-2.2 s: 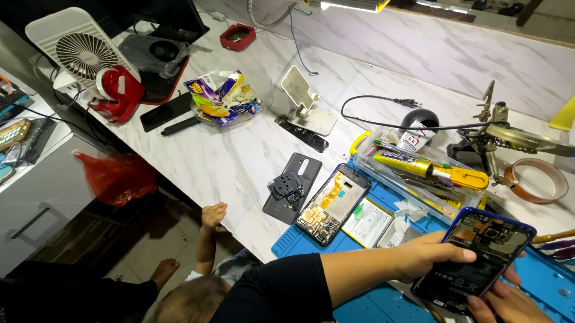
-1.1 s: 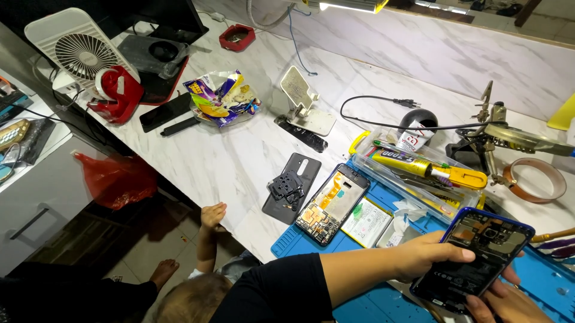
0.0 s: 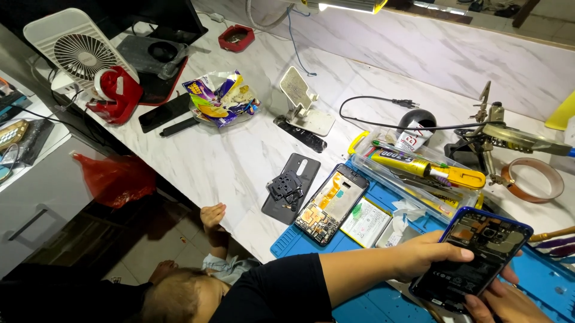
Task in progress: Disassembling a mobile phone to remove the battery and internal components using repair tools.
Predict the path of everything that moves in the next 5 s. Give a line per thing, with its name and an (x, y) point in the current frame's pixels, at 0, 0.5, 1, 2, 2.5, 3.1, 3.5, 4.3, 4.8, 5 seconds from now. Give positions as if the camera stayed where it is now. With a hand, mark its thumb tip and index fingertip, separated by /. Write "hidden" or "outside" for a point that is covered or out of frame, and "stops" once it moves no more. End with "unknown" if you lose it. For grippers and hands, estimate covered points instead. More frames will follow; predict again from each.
blue-edged phone with exposed battery: (471, 261) (470, 260) (469, 260) (449, 224) (449, 220) (452, 225) (454, 225) (457, 228) (458, 231) (456, 235)
long flex ribbon cable with label: hidden hidden hidden (480, 305) (478, 292) (484, 299) (484, 299) (484, 299) (483, 288) (483, 284)
left hand: (461, 257)/(491, 256) (459, 257)/(491, 254) (460, 256)/(496, 251) (440, 213)/(482, 207) (437, 204)/(481, 205) (444, 210)/(484, 210) (447, 212)/(480, 203) (451, 214)/(482, 203) (448, 216)/(494, 210) (446, 218)/(496, 218)
right hand: (471, 297)/(467, 281) (471, 298)/(467, 287) (471, 299)/(467, 295) (495, 298)/(509, 295) (487, 307)/(503, 311) outside outside outside (479, 293)/(487, 285) (480, 297)/(490, 293)

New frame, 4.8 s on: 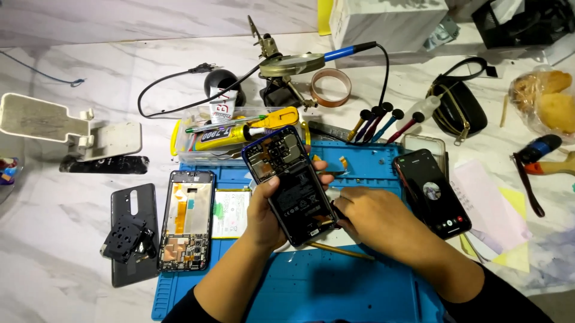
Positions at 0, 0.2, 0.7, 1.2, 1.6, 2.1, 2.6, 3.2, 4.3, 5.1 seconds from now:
blue-edged phone with exposed battery: (289, 186) (290, 190) (280, 189) (281, 186) (283, 187) (282, 184) (279, 182) (278, 181) (281, 187) (283, 188)
long flex ribbon cable with label: (337, 208) (335, 205) (332, 197) (334, 213) (349, 229) (345, 230) (342, 237) (341, 236) (356, 224) (351, 220)
left hand: (271, 181)/(307, 146) (272, 183)/(311, 153) (244, 174)/(290, 147) (265, 183)/(290, 148) (271, 183)/(293, 150) (265, 175)/(302, 153) (256, 171)/(287, 145) (254, 171)/(290, 145) (252, 178)/(290, 149) (256, 180)/(295, 149)
right hand: (334, 217)/(337, 205) (338, 218)/(341, 210) (348, 205)/(347, 195) (351, 210)/(356, 199) (358, 226)/(369, 213) (352, 235)/(352, 227) (340, 245)/(339, 234) (341, 244)/(338, 231) (366, 246)/(366, 243) (363, 245)/(363, 240)

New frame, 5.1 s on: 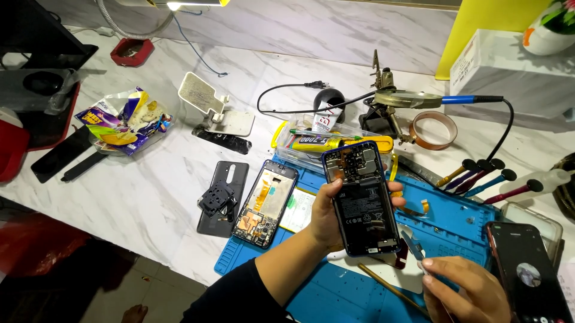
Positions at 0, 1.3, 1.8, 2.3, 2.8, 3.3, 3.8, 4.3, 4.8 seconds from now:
blue-edged phone with exposed battery: (361, 198) (363, 199) (363, 199) (361, 200) (369, 205) (388, 228) (392, 235) (420, 213) (420, 213)
long flex ribbon cable with label: (420, 257) (415, 257) (415, 257) (441, 274) (411, 253) (393, 285) (397, 292) (429, 241) (429, 236)
left hand: (339, 182)/(384, 168) (343, 183)/(387, 169) (343, 183)/(386, 169) (343, 186)/(385, 168) (356, 201)/(396, 178) (394, 231)/(414, 208) (402, 240)/(419, 212) (404, 226)/(418, 204) (407, 230)/(420, 205)
right hand: (425, 288)/(428, 281) (420, 283)/(423, 277) (420, 283)/(424, 280) (441, 279)/(470, 263) (414, 245)/(423, 223) (409, 268)/(406, 276) (414, 274)/(416, 294) (436, 251)/(416, 260) (426, 257)/(423, 271)

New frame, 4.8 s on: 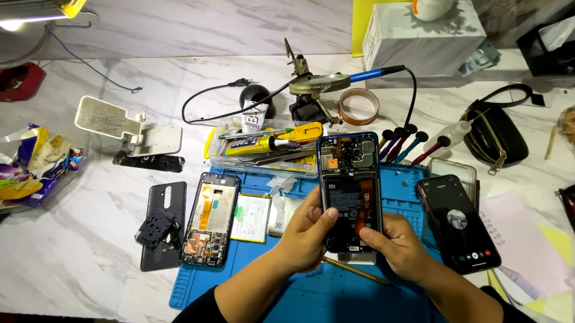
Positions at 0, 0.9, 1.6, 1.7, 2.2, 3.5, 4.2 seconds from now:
blue-edged phone with exposed battery: (349, 192) (355, 214) (361, 219) (359, 217) (357, 215) (372, 221) (376, 226)
long flex ribbon cable with label: (363, 211) (354, 263) (361, 267) hidden hidden (380, 269) (382, 275)
left hand: (338, 214)/(347, 186) (338, 210)/(354, 206) (348, 215)/(360, 212) (346, 213)/(358, 208) (346, 215)/(355, 201) (361, 228)/(364, 219) (365, 230)/(365, 226)
right hand: (364, 231)/(365, 245) (371, 241)/(376, 256) (381, 231)/(388, 252) (380, 227)/(386, 247) (379, 227)/(378, 200) (379, 227)/(383, 211) (381, 229)/(384, 215)

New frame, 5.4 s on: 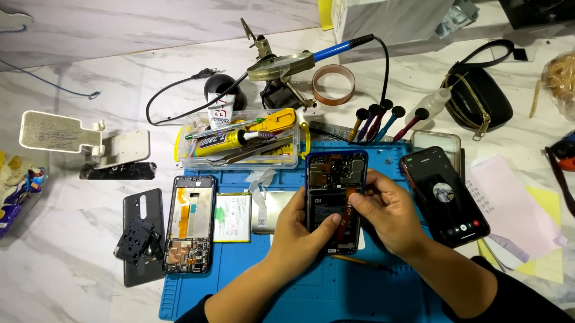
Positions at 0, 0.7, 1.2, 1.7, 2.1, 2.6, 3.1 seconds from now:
blue-edged phone with exposed battery: (334, 202) (340, 205) (338, 208) stops
left hand: (336, 221)/(331, 191) (341, 225)/(337, 194) (344, 226)/(336, 200) (346, 227)/(338, 203) stops
right hand: (354, 201)/(348, 189) (360, 202)/(355, 194) (357, 210)/(353, 205) (358, 210)/(355, 207) (360, 213)/(358, 211) (359, 215)/(354, 208) (357, 216)/(356, 214)

